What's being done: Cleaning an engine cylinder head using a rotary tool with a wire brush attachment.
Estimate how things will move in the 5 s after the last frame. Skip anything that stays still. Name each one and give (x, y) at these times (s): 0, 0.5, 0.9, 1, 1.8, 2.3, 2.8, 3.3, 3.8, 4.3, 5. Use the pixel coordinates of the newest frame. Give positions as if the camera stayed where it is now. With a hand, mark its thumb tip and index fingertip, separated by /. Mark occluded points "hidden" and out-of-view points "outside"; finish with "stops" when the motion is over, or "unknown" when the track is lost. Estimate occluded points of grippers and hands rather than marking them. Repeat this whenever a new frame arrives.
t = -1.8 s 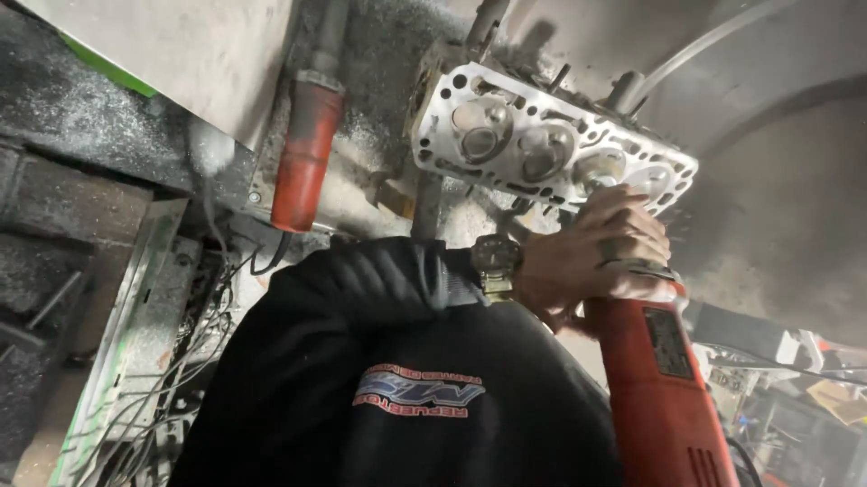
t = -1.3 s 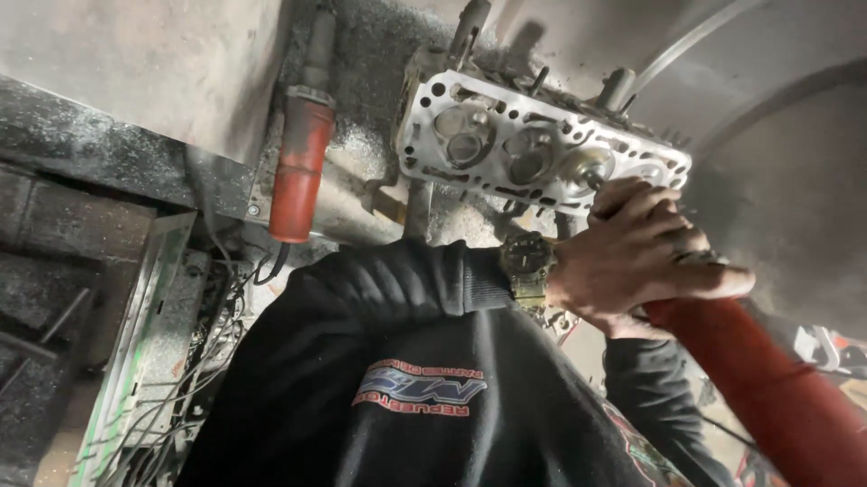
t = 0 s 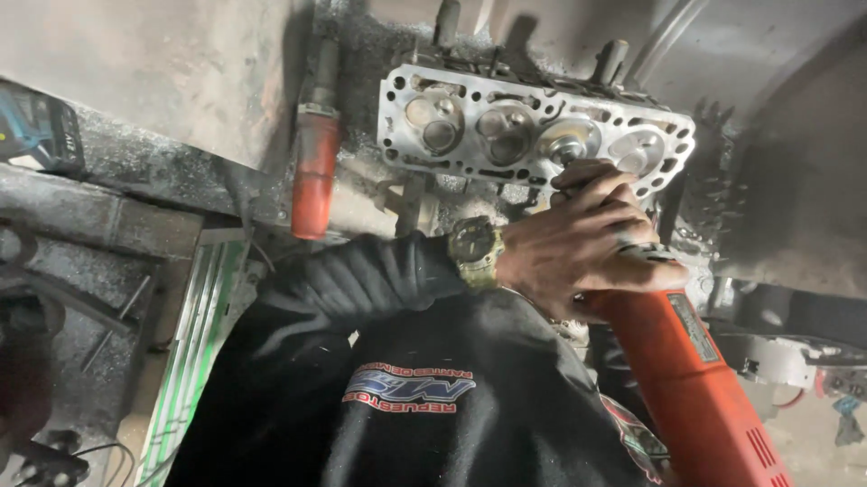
red rotary grinder with wire brush: (650, 325) (616, 335) (605, 341) (602, 340) (589, 318) (650, 306) (657, 308) (648, 324) (650, 327) (630, 337) (570, 324)
left hand: (626, 327)/(690, 288) (604, 331)/(632, 295) (579, 352)/(627, 307) (573, 351)/(624, 308) (560, 333)/(618, 268) (648, 263)/(690, 262) (623, 326)/(708, 265) (622, 348)/(713, 280) (649, 304)/(731, 291) (629, 319)/(674, 295) (538, 334)/(590, 271)
right hand: (623, 277)/(646, 246) (622, 277)/(642, 247) (613, 267)/(633, 240) (613, 266)/(633, 239) (610, 267)/(628, 243) (625, 269)/(647, 248) (629, 267)/(650, 249) (631, 258)/(650, 243) (628, 255)/(646, 240) (620, 260)/(635, 247) (597, 263)/(612, 250)

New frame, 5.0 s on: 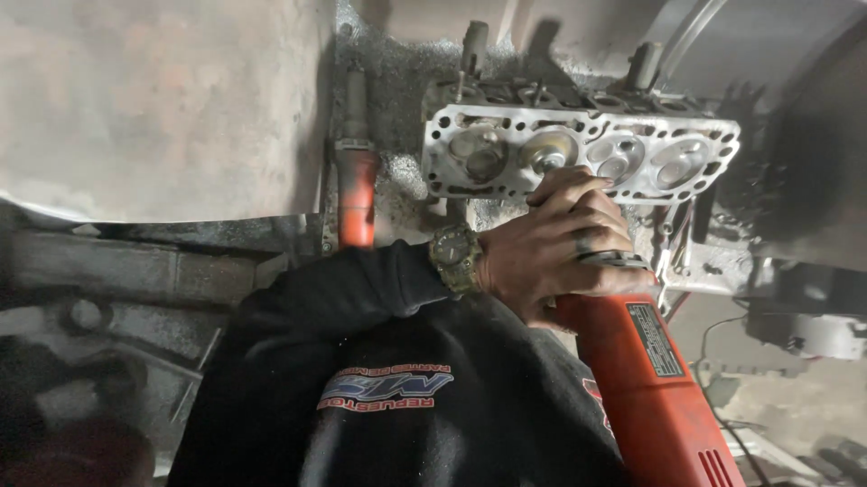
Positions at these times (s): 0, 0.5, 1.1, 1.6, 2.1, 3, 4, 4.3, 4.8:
red rotary grinder with wire brush: (618, 331) (655, 318) (671, 290) (670, 277) (687, 292) (710, 257) (672, 338) (710, 319) (692, 334)
left hand: (588, 344)/(653, 285) (628, 341)/(638, 261) (649, 323)/(616, 227) (641, 307)/(601, 211) (669, 316)/(635, 229) (691, 285)/(669, 193) (640, 333)/(679, 294) (671, 333)/(735, 274) (663, 336)/(725, 293)
right hand: (643, 265)/(660, 252) (623, 270)/(639, 258) (611, 269)/(626, 260) (595, 272)/(608, 265) (591, 276)/(604, 270) (575, 276)/(586, 276) (570, 263)/(583, 267) (576, 258)/(588, 263) (622, 224)/(640, 232)

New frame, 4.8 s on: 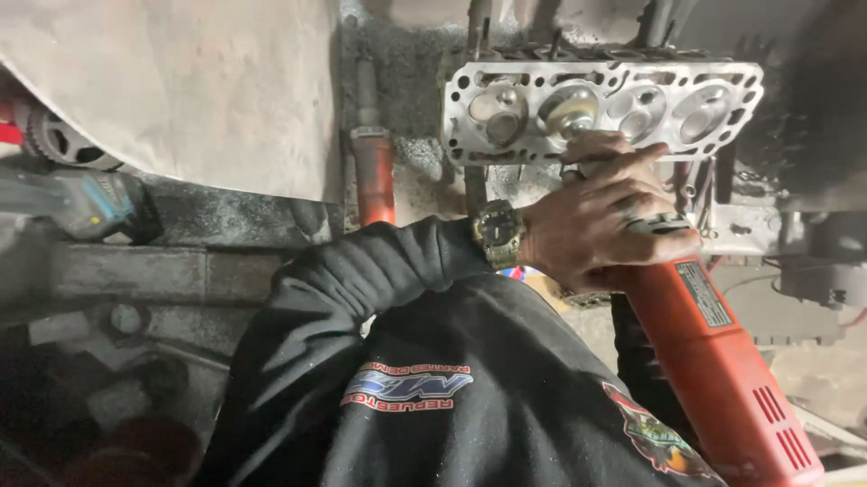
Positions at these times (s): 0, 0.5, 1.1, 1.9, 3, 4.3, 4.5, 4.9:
red rotary grinder with wire brush: (668, 295) (656, 309) (640, 292) (696, 272) (728, 281) (714, 274) (711, 271) (681, 273)
left hand: (643, 299)/(696, 250) (675, 273)/(695, 271) (632, 246)/(668, 238) (663, 236)/(712, 222) (686, 247)/(742, 233) (680, 240)/(725, 229) (681, 240)/(723, 225) (650, 236)/(692, 225)
right hand: (599, 190)/(617, 197) (556, 163)/(583, 180) (529, 175)/(549, 178) (547, 175)/(577, 169) (566, 185)/(593, 174) (564, 180)/(582, 173) (553, 170)/(582, 164) (537, 160)/(570, 156)

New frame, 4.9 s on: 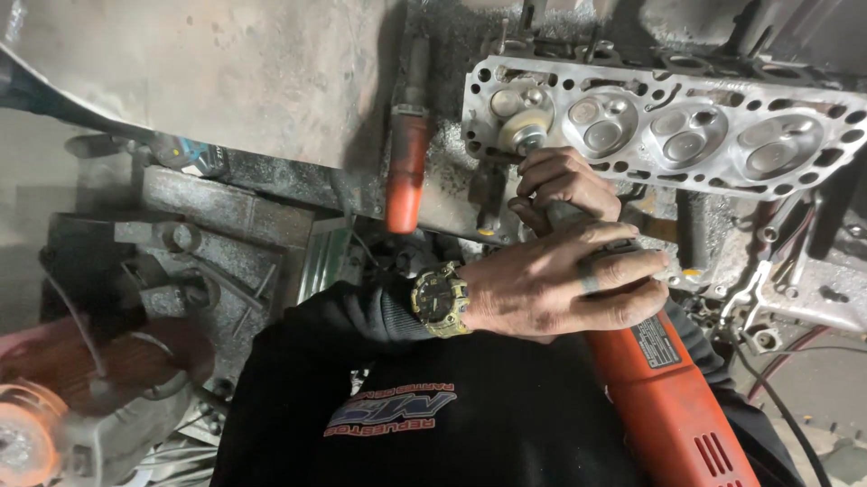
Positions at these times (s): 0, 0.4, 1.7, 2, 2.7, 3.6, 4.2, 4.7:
red rotary grinder with wire brush: (634, 341) (600, 334) (528, 341) (536, 343) (594, 337) (547, 277) (551, 253) (533, 242)
left hand: (614, 294)/(651, 294) (600, 286)/(620, 288) (548, 306)/(555, 297) (544, 331)/(538, 306) (610, 303)/(620, 301) (613, 303)/(582, 222) (630, 287)/(617, 163) (618, 266)/(581, 160)
right hand: (506, 202)/(539, 201) (487, 190)/(513, 191) (471, 190)/(496, 198) (528, 214)/(525, 198) (560, 192)/(546, 164) (552, 227)/(589, 193) (556, 222)/(609, 169) (549, 220)/(588, 162)

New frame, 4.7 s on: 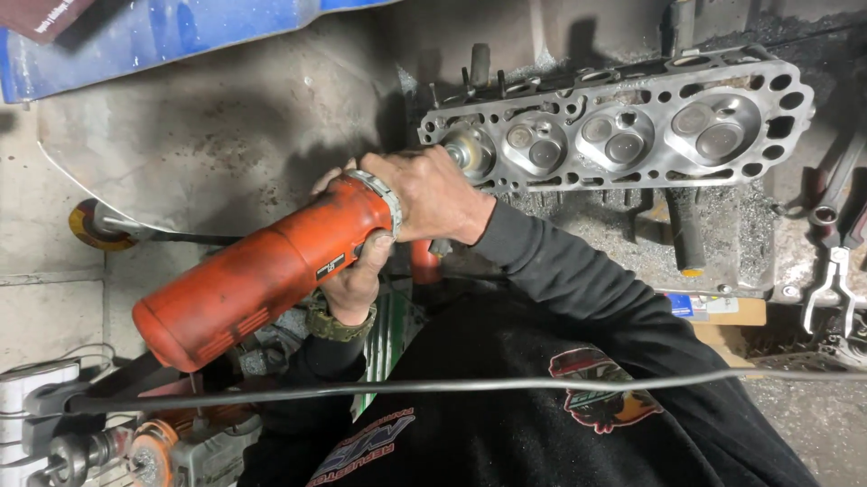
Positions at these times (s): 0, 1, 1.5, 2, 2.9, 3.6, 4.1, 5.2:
red rotary grinder with wire brush: (329, 234) (353, 252) (372, 253) (422, 269) (492, 311) (517, 300) (517, 320) (385, 283)
left hand: (385, 238)/(339, 174) (425, 256)/(366, 179) (429, 265)/(391, 181) (480, 266)/(412, 194) (479, 280)/(486, 261) (469, 270)/(463, 255) (471, 292)/(465, 274) (437, 285)/(367, 251)
right hand: (372, 223)/(369, 175) (381, 216)/(384, 186) (380, 220)/(385, 194) (426, 204)/(441, 189) (390, 236)/(382, 227) (498, 218)/(493, 220) (486, 208)/(483, 217) (403, 244)/(394, 214)

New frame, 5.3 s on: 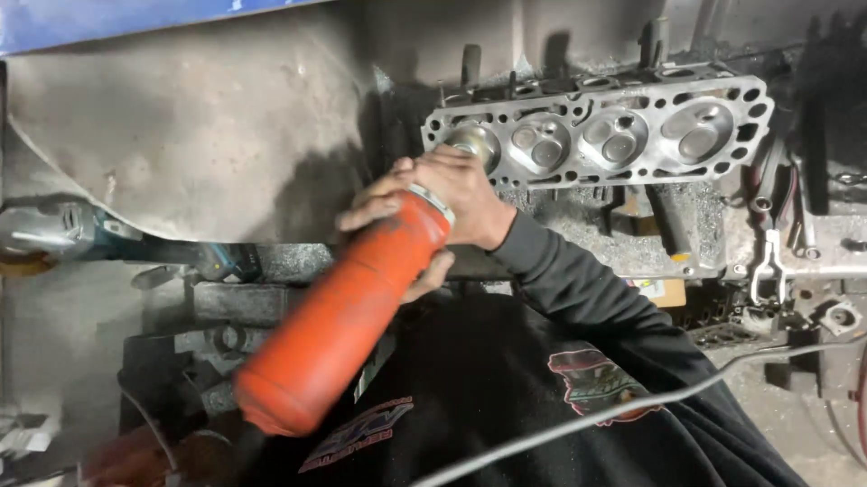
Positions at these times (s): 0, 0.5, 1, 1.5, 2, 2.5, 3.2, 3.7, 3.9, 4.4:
red rotary grinder with wire brush: (390, 250) (394, 255) (410, 249) (404, 246) (445, 269) (464, 269) (412, 270) (509, 324) (603, 349) (590, 355)
left hand: (451, 256)/(392, 204) (462, 269)/(412, 209) (484, 265)/(436, 199) (476, 258)/(429, 197) (504, 262)/(453, 232) (512, 256)/(472, 224) (465, 276)/(409, 222) (495, 288)/(481, 238) (620, 333)/(625, 288) (584, 333)/(608, 312)
right hand: (406, 220)/(405, 185) (418, 243)/(422, 180) (434, 231)/(438, 176) (427, 233)/(424, 162) (430, 208)/(430, 191) (425, 201)/(429, 201) (420, 226)/(427, 199) (403, 224)/(404, 212) (374, 242)/(369, 228) (425, 250)/(418, 235)

